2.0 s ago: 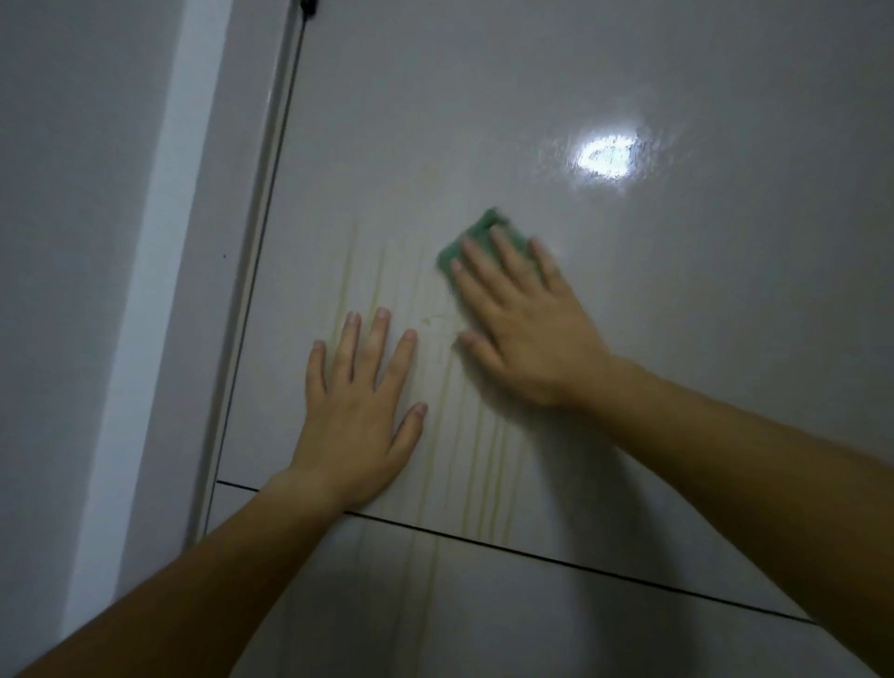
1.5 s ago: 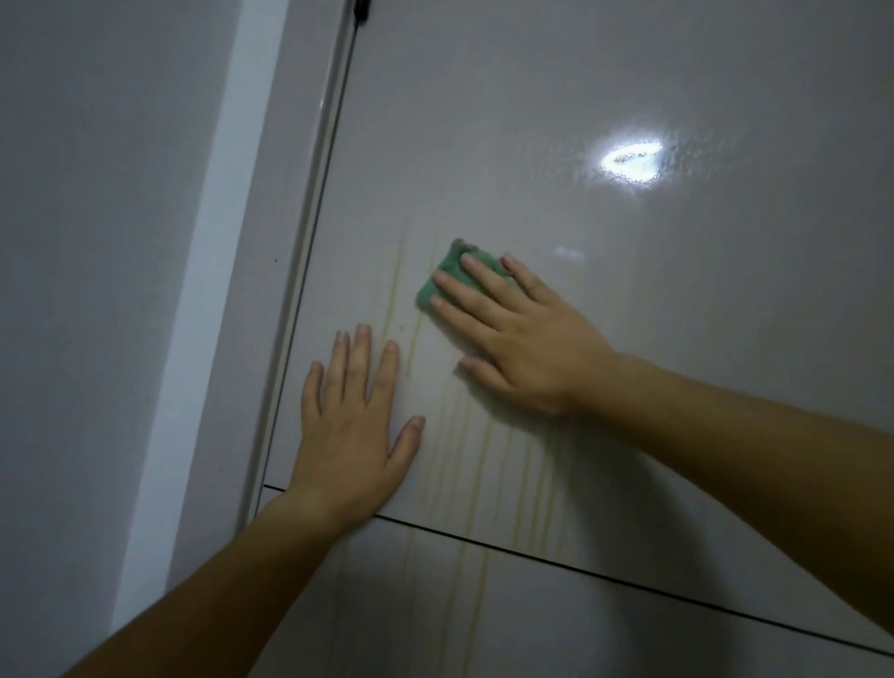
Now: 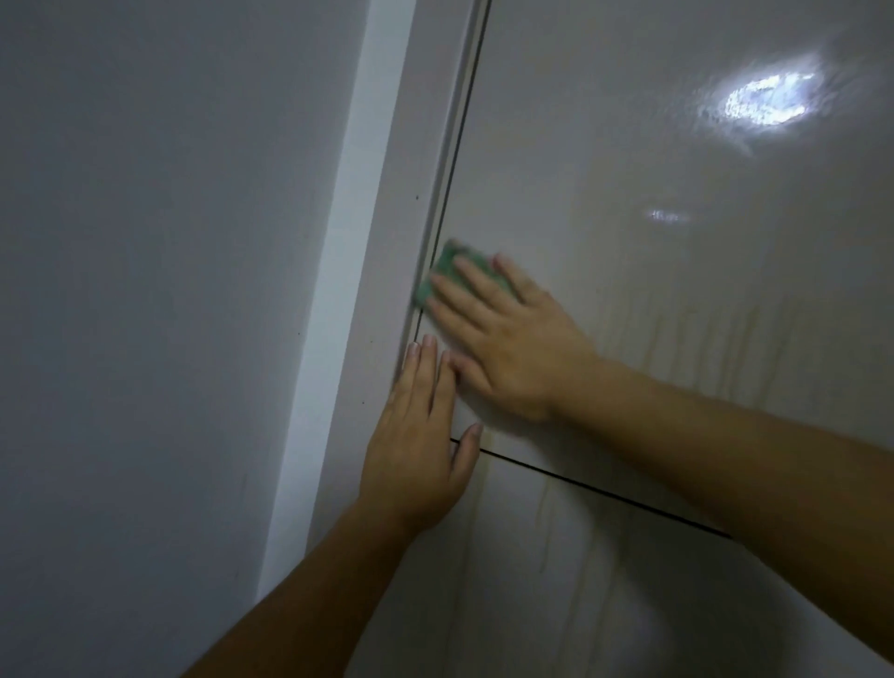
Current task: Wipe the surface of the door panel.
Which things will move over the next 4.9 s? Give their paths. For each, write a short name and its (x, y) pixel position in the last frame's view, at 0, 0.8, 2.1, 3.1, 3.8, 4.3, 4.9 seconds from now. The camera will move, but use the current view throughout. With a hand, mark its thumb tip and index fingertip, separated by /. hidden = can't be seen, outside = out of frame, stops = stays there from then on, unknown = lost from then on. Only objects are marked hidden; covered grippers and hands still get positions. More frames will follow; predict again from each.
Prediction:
green and pink cleaning cloth: (462, 282) (552, 331) outside outside outside outside outside
left hand: (476, 423)/(444, 351) (493, 422)/(458, 350) (720, 495)/(719, 407) outside outside outside (807, 595)/(795, 501)
right hand: (449, 347)/(431, 285) (542, 410)/(528, 337) (846, 380)/(852, 294) outside outside outside outside

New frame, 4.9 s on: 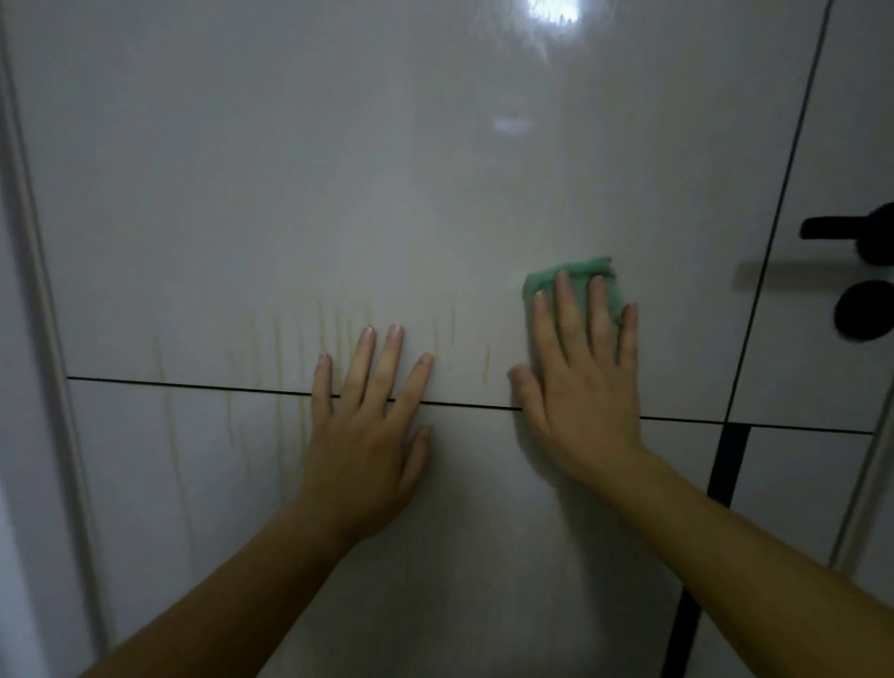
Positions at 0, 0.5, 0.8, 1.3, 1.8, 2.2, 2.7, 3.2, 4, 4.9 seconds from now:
green and pink cleaning cloth: (574, 298) (446, 356) (453, 284) (350, 361) (276, 360) (209, 358) (133, 347) (104, 378) (226, 383) (394, 455)
left hand: (423, 423)/(415, 354) (354, 407)/(345, 340) (337, 408)/(323, 339) (246, 395)/(221, 326) (183, 410)/(165, 348) (153, 429)/(127, 367) (127, 493)/(98, 429) (147, 536)/(107, 477) (181, 516)/(124, 468) (252, 484)/(204, 426)
right hand: (519, 359)/(544, 285) (428, 422)/(420, 354) (413, 356)/(424, 278) (345, 434)/(322, 363) (282, 425)/(249, 362) (220, 428)/(182, 365) (144, 411)/(105, 352) (110, 446)/(74, 385) (230, 447)/(203, 384) (390, 512)/(369, 454)

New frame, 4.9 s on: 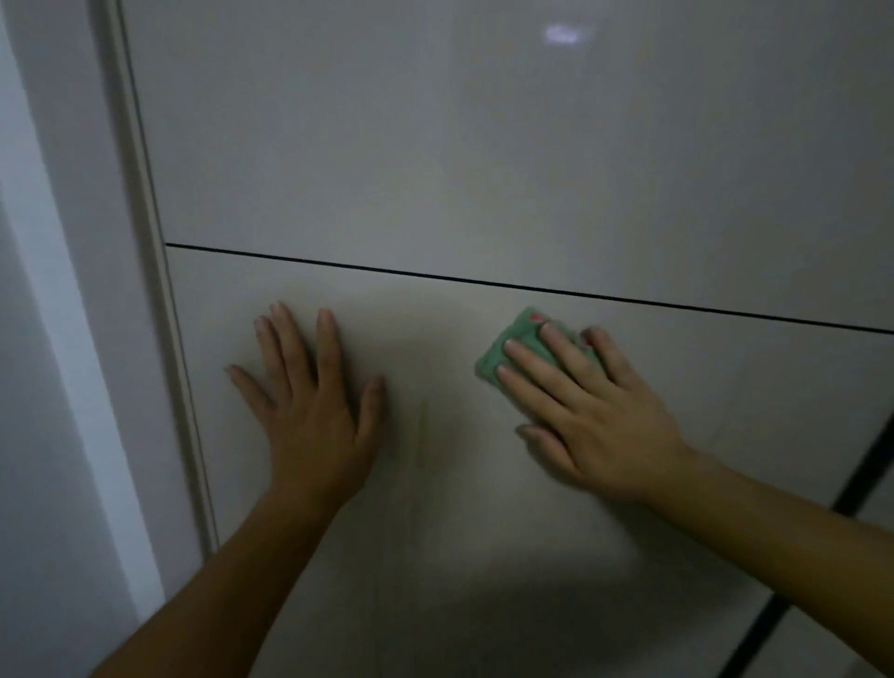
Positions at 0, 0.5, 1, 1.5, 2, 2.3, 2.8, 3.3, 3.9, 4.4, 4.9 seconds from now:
green and pink cleaning cloth: (532, 355) (695, 319) (869, 348) outside outside (470, 349) (292, 362) (296, 351) (318, 477) (299, 542) (288, 560)
left hand: (375, 375)/(322, 310) (519, 420)/(509, 345) (650, 455)/(667, 377) (688, 464)/(662, 391) (546, 440)/(530, 362) (382, 454)/(351, 385) (296, 444)/(266, 380) (325, 368)/(275, 334) (347, 471)/(276, 456) (328, 529)/(264, 525) (316, 542)/(254, 542)
right hand: (522, 417)/(506, 352) (659, 376)/(677, 306) (784, 387)/(858, 323) outside (792, 423)/(873, 377) (453, 416)/(444, 343) (357, 414)/(327, 367) (383, 417)/(350, 349) (412, 449)/(380, 364) (383, 495)/(346, 418) (368, 517)/(321, 465)

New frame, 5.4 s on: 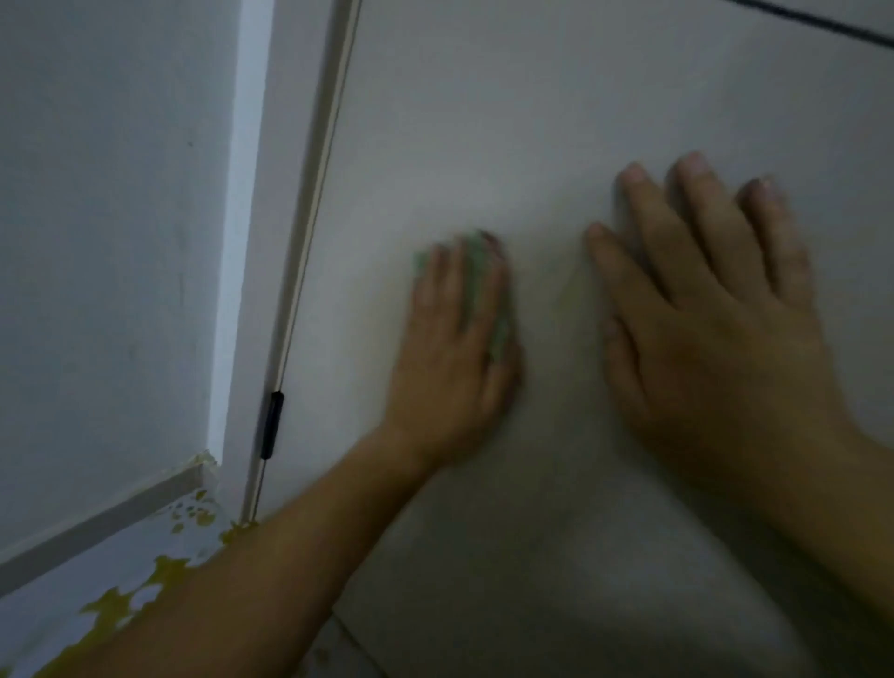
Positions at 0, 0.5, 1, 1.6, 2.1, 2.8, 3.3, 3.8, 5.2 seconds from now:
green and pink cleaning cloth: (468, 288) (454, 213) (355, 310) (332, 401) (315, 463) (276, 500) (284, 530) (333, 542) (463, 325)
left hand: (508, 333)/(484, 247) (521, 264)/(475, 174) (388, 325)/(339, 278) (383, 418)/(324, 381) (353, 470)/(303, 446) (294, 490)/(264, 492) (299, 519)/(271, 524) (370, 528)/(319, 512) (515, 381)/(469, 301)
right hand: (617, 300)/(620, 216) (683, 336)/(681, 219) (499, 370)/(496, 296) (418, 438)/(418, 369) (378, 465)/(374, 400) (357, 488)/(354, 424) (361, 487)/(362, 426) (363, 495)/(353, 431) (598, 489)/(598, 412)

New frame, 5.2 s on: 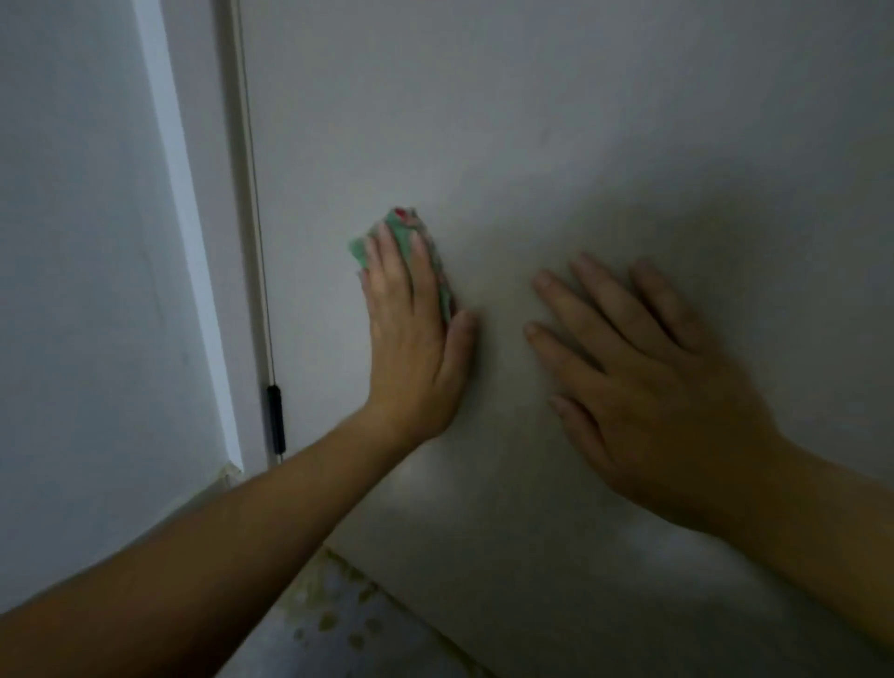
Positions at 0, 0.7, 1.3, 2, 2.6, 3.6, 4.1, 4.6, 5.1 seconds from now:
green and pink cleaning cloth: (402, 260) (563, 221) (664, 265) (561, 265) (528, 438) (434, 542) (570, 412) (713, 322) outside
left hand: (464, 302)/(406, 237) (603, 318)/(612, 202) (683, 370)/(726, 258) (593, 312)/(558, 211) (566, 472)/(509, 404) (460, 537)/(424, 529) (612, 485)/(598, 399) (666, 224)/(700, 183) (622, 299)/(709, 182)
right hand: (557, 380)/(546, 311) (708, 344)/(697, 246) (812, 391)/(821, 279) (842, 399)/(890, 278) (693, 451)/(692, 355) (605, 513)/(590, 443) (682, 528)/(693, 440) (591, 388)/(669, 314) (846, 324)/outside

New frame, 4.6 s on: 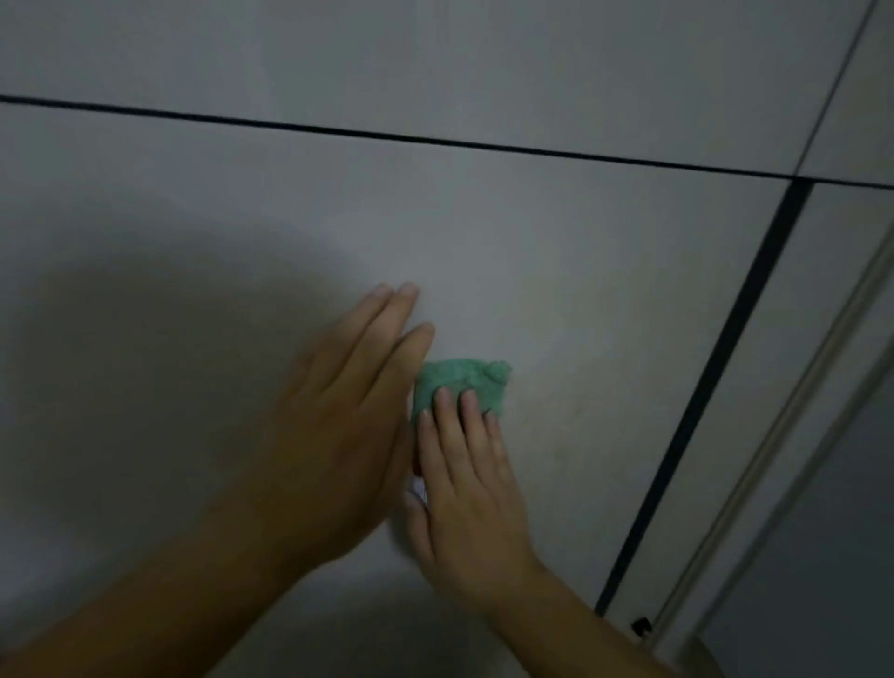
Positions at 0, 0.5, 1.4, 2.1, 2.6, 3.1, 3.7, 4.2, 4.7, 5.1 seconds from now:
green and pink cleaning cloth: (460, 394) (600, 334) (761, 319) (663, 580) (662, 597) (614, 645) (637, 569) (664, 478) (672, 322) (618, 270)
left hand: (408, 382)/(411, 325) (400, 421)/(416, 321) (576, 434)/(611, 354) (611, 534)/(625, 470) (618, 546)/(637, 483) (601, 556)/(628, 500) (602, 569)/(634, 516) (525, 484)/(540, 425) (478, 412)/(471, 320) (464, 416)/(458, 322)
right hand: (408, 479)/(433, 403) (521, 376)/(599, 323) (702, 339)/(768, 313) (637, 574)/(671, 578) (633, 591)/(666, 597) (606, 626)/(623, 630) (635, 619)/(620, 615) (594, 494)/(648, 470) (565, 368)/(646, 311) (528, 342)/(592, 265)

